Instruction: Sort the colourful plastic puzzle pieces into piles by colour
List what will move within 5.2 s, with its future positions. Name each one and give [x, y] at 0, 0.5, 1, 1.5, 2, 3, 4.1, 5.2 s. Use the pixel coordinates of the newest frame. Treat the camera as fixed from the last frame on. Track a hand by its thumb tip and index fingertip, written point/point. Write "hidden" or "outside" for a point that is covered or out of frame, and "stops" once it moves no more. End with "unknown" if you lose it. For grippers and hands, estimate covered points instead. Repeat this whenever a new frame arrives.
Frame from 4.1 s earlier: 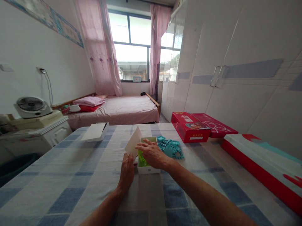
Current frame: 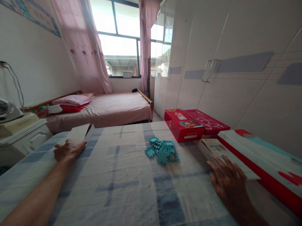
plain white box base: [83, 137] [83, 137] [83, 137] [83, 138] [131, 184] [156, 204] [158, 201] [159, 202]
white lid with light bulb picture: [78, 134] [78, 134] [78, 134] [77, 135] [122, 173] [121, 160] stops
bunch of teal puzzle pieces: [162, 151] [162, 151] [162, 151] [162, 151] [162, 151] [162, 151] [166, 164] [159, 207]
right hand: [213, 173]/[208, 163] [206, 186]/[198, 173] [203, 185]/[197, 172] [203, 184]/[197, 172] [204, 183]/[196, 172] [158, 156]/[162, 140] [166, 164]/[161, 155] [161, 157]/[152, 151]

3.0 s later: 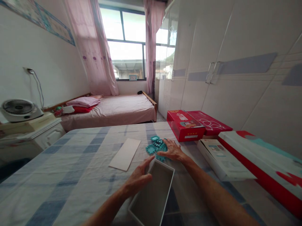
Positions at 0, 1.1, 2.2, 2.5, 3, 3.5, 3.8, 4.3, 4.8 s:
plain white box base: [153, 193] [155, 191] [156, 192] [156, 193] [157, 193] [155, 192] [157, 190] [157, 191] [157, 187]
bunch of teal puzzle pieces: [157, 147] [162, 157] [155, 193] [155, 193] [155, 193] [155, 193] [155, 193] [156, 182] [156, 190]
left hand: [152, 175]/[157, 156] [145, 166]/[149, 158] [146, 167]/[150, 156] [147, 167]/[150, 154] [147, 166]/[148, 155] stops
right hand: [158, 152]/[162, 139] [162, 156]/[158, 149] [160, 152]/[152, 147] [154, 155]/[153, 151] [167, 153]/[168, 150] [167, 152]/[166, 148] [166, 157]/[168, 152] [160, 159]/[163, 158] [155, 150]/[157, 137]

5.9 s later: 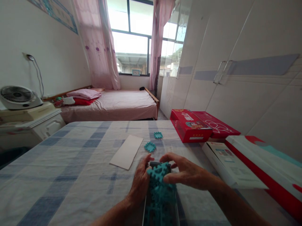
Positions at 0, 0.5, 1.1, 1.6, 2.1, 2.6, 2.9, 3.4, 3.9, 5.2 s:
plain white box base: [161, 196] [161, 190] [161, 193] [161, 204] [160, 203] [160, 203] [160, 203] [160, 203] [160, 203] [160, 211]
white lid with light bulb picture: [127, 152] [127, 152] [127, 152] [127, 152] [127, 152] [127, 152] [127, 152] [130, 149] [125, 135] [160, 200]
bunch of teal puzzle pieces: [160, 185] [160, 194] [160, 194] [162, 198] [160, 203] [160, 203] [160, 203] [160, 203] [160, 203] hidden
left hand: [150, 166]/[151, 154] [157, 168]/[157, 158] [156, 168]/[158, 160] [149, 161]/[156, 167] [159, 168]/[159, 169] [160, 165]/[157, 169] [145, 156]/[146, 154] [130, 162]/[124, 149] [115, 146]/[117, 145] [150, 205]/[145, 181]
right hand: [167, 174]/[161, 162] [150, 149]/[151, 144] [158, 137]/[158, 135] [167, 170]/[163, 167] outside/[187, 213] [179, 178]/[184, 197] [166, 167]/[163, 163] [160, 179]/[156, 178] [179, 170]/[171, 165] [174, 208]/[176, 180]

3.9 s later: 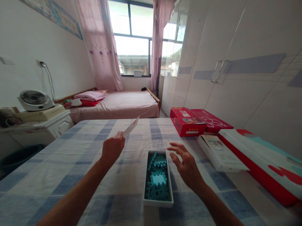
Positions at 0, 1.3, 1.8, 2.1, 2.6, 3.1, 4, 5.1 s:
plain white box base: [158, 179] [159, 185] [212, 157] [222, 153] [222, 153] [222, 155] stops
white lid with light bulb picture: [130, 129] [159, 179] [211, 151] [222, 146] stops
left hand: [122, 136]/[123, 137] [151, 179]/[147, 165] [209, 158]/[203, 143] unknown
right hand: [172, 153]/[167, 150] [169, 182]/[172, 164] [222, 153]/[221, 139] [235, 145]/[229, 136] [231, 144]/[224, 141] [197, 152]/[192, 143] [185, 157]/[184, 149] [185, 156]/[184, 149]

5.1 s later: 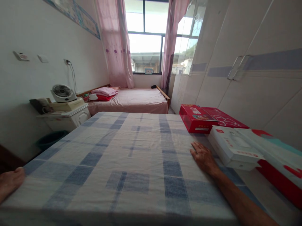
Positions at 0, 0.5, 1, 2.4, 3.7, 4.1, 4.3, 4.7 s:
plain white box base: [231, 151] [231, 151] [231, 151] [228, 152] [70, 147] [77, 143] [80, 141] [86, 139]
white lid with light bulb picture: [235, 143] [235, 143] [235, 143] [234, 144] [113, 133] [110, 138] stops
bunch of teal puzzle pieces: hidden hidden hidden hidden [64, 140] [78, 136] [81, 141] [81, 141]
right hand: [192, 149]/[192, 143] [192, 150]/[192, 144] [196, 149]/[192, 143] [231, 149]/[236, 139] [111, 135]/[110, 136] [107, 138]/[106, 141] [106, 139]/[105, 141] [107, 139]/[103, 140]

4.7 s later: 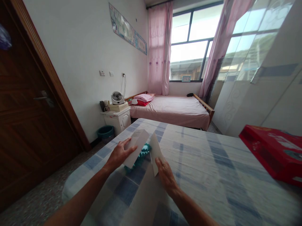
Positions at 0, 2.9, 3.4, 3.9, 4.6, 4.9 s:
white box base with small logo: hidden hidden [246, 188] [147, 151] [125, 142] [138, 146]
white lid with colourful print: hidden hidden [261, 181] [158, 146] [163, 156] [162, 158]
plain white box base: [136, 148] [147, 124] stops
white lid with light bulb picture: [156, 153] [147, 123] stops
bunch of lime green puzzle pieces: hidden hidden hidden [144, 144] [131, 144] [144, 144]
left hand: [135, 147]/[131, 138] [160, 168]/[166, 165] [175, 178]/[180, 172] [142, 146]/[147, 143] [127, 140]/[130, 144] [137, 144]/[134, 138]

